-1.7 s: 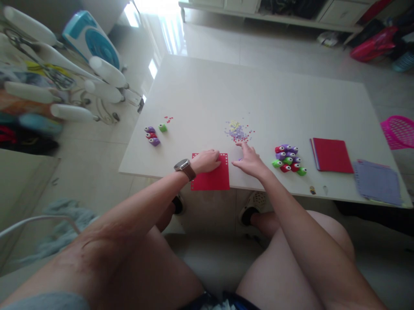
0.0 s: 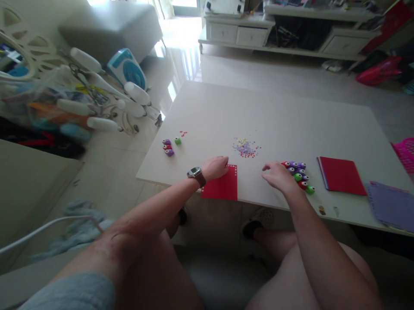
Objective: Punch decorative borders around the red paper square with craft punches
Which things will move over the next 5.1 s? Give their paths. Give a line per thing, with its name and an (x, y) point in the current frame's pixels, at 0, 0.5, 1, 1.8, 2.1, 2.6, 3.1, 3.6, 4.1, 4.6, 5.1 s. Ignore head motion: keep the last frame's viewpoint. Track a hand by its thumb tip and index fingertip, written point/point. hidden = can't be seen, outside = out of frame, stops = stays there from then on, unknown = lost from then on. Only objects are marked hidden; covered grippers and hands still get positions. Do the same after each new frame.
purple craft punch: (169, 152) (183, 154) (198, 157) (242, 166) (245, 170) (254, 175) (251, 177) (249, 177) (247, 177) (246, 178) (245, 181)
left hand: (224, 167)/(225, 167) (180, 154)/(175, 149) (198, 161)/(202, 152) (239, 171)/(246, 154) (227, 174)/(233, 162) (225, 179)/(229, 173) (223, 181)/(224, 170) (224, 181)/(226, 170) (228, 171)/(233, 171) (228, 170)/(233, 168) (229, 171)/(234, 166)
right hand: (266, 174)/(262, 171) (248, 170)/(246, 168) (250, 171)/(246, 169) (240, 171)/(234, 165) (241, 173)/(237, 170) (256, 180)/(249, 177) (252, 180)/(245, 178) (250, 180)/(243, 178) (247, 180)/(244, 177) (247, 181)/(244, 178) (246, 182)/(241, 181)

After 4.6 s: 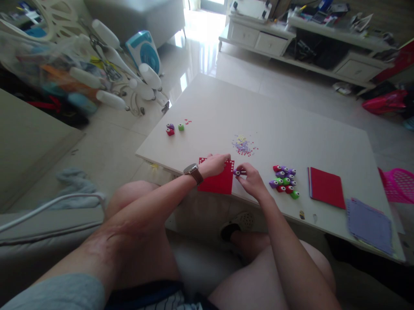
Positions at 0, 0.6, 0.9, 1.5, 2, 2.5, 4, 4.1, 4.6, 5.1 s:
purple craft punch: (238, 173) (237, 175) (235, 177) (236, 177) (234, 178) (234, 177) (250, 175) (249, 176) (249, 178) (258, 177)
left hand: (223, 163)/(228, 163) (224, 164)/(229, 161) (223, 167)/(229, 164) (226, 175)/(225, 174) (226, 175)/(225, 174) (236, 175)/(226, 174) (226, 174)/(226, 174) stops
right hand: (238, 176)/(237, 173) (237, 177)/(233, 175) (237, 181)/(232, 179) (234, 178)/(235, 177) (232, 176)/(234, 177) (231, 176)/(234, 175) (248, 180)/(244, 174) (248, 180)/(241, 175) (246, 174)/(245, 164) (261, 180)/(254, 178)

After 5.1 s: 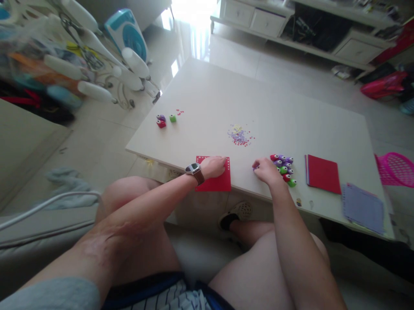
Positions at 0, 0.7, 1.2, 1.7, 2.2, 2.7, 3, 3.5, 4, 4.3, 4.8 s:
red paper square with punched border: (214, 176) (214, 176) (214, 176) (214, 176) (214, 176) (214, 176) (218, 167) (212, 169) (218, 165) stops
purple craft punch: (256, 167) (258, 163) (266, 169) (273, 175) stops
green craft punch: (173, 119) (173, 119) (173, 119) (183, 130) (195, 142) (249, 153) (247, 153) (241, 154) stops
left hand: (222, 166)/(223, 165) (224, 172)/(226, 168) (194, 139)/(189, 126) (178, 129)/(178, 120) (196, 145)/(199, 136) (246, 159)/(252, 146) (223, 161)/(230, 149) (213, 167)/(213, 154) (215, 153)/(218, 153) stops
right hand: (258, 170)/(251, 169) (253, 164)/(255, 166) (246, 164)/(246, 164) (240, 158)/(239, 158) (241, 159)/(240, 157) (238, 157)/(240, 155) (245, 153)/(244, 150) (236, 156)/(237, 154) stops

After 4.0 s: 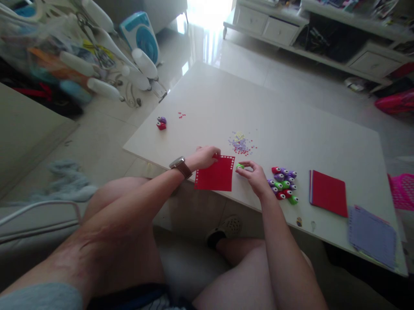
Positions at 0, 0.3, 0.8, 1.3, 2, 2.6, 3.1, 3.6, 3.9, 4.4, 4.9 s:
green craft punch: (241, 167) (239, 166) (239, 167) (238, 166) (235, 172) (233, 175) (232, 173) (232, 174) (232, 174) (247, 173) (260, 178)
left hand: (214, 160)/(218, 160) (216, 157)/(219, 158) (215, 157)/(220, 157) (215, 158)/(220, 157) (216, 161)/(222, 156) (223, 172)/(223, 169) (230, 174)/(224, 169) (236, 172)/(223, 168) (235, 172)/(223, 167) (224, 170)/(221, 168) (222, 172)/(221, 168)
right hand: (236, 168)/(239, 164) (236, 169)/(239, 163) (236, 169)/(239, 164) (235, 169)/(238, 164) (231, 173)/(234, 172) (233, 173)/(234, 173) (231, 172)/(235, 172) (229, 172)/(236, 173) (229, 172)/(235, 173) (244, 174)/(247, 170) (260, 181)/(259, 178)

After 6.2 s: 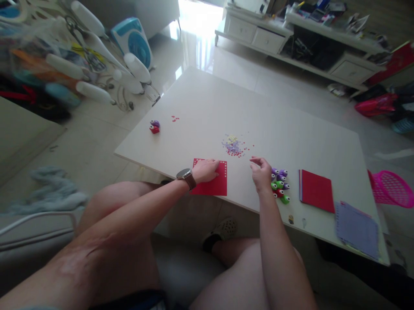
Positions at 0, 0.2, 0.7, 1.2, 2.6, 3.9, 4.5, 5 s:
red craft punch: (155, 130) (155, 130) (155, 130) (185, 147) (236, 166) (232, 168) stops
left hand: (216, 173)/(216, 170) (216, 166)/(216, 164) (161, 141)/(154, 127) (187, 151)/(189, 147) (212, 165)/(216, 165) (213, 157)/(218, 156) stops
right hand: (251, 164)/(250, 161) (234, 169)/(232, 167) (234, 169)/(231, 168) (235, 166)/(235, 167) (233, 169)/(236, 165) (231, 171)/(234, 167) stops

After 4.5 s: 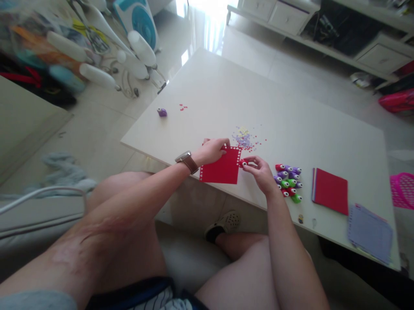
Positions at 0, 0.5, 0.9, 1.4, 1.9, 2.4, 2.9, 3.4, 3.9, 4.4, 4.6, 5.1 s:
red craft punch: (244, 164) (244, 164) (239, 169) (239, 171) (239, 171) (238, 169) (238, 170) (238, 170) (249, 165) (254, 173) stops
left hand: (223, 151)/(228, 149) (223, 151)/(229, 149) (221, 153)/(227, 149) (227, 167)/(226, 166) (228, 167)/(227, 165) (232, 166)/(228, 165) (239, 169)/(227, 165) (235, 163)/(227, 162) (227, 162)/(229, 162) (221, 164)/(226, 160) (221, 165)/(226, 160) (226, 165)/(229, 167)
right hand: (242, 165)/(244, 161) (241, 166)/(243, 161) (236, 170)/(237, 167) (237, 171)/(238, 171) (237, 170)/(237, 170) (236, 169)/(236, 169) (232, 169)/(240, 170) (236, 168)/(239, 168) (247, 169)/(245, 167) (251, 173)/(247, 169) (243, 175)/(238, 171) (246, 172)/(241, 167)

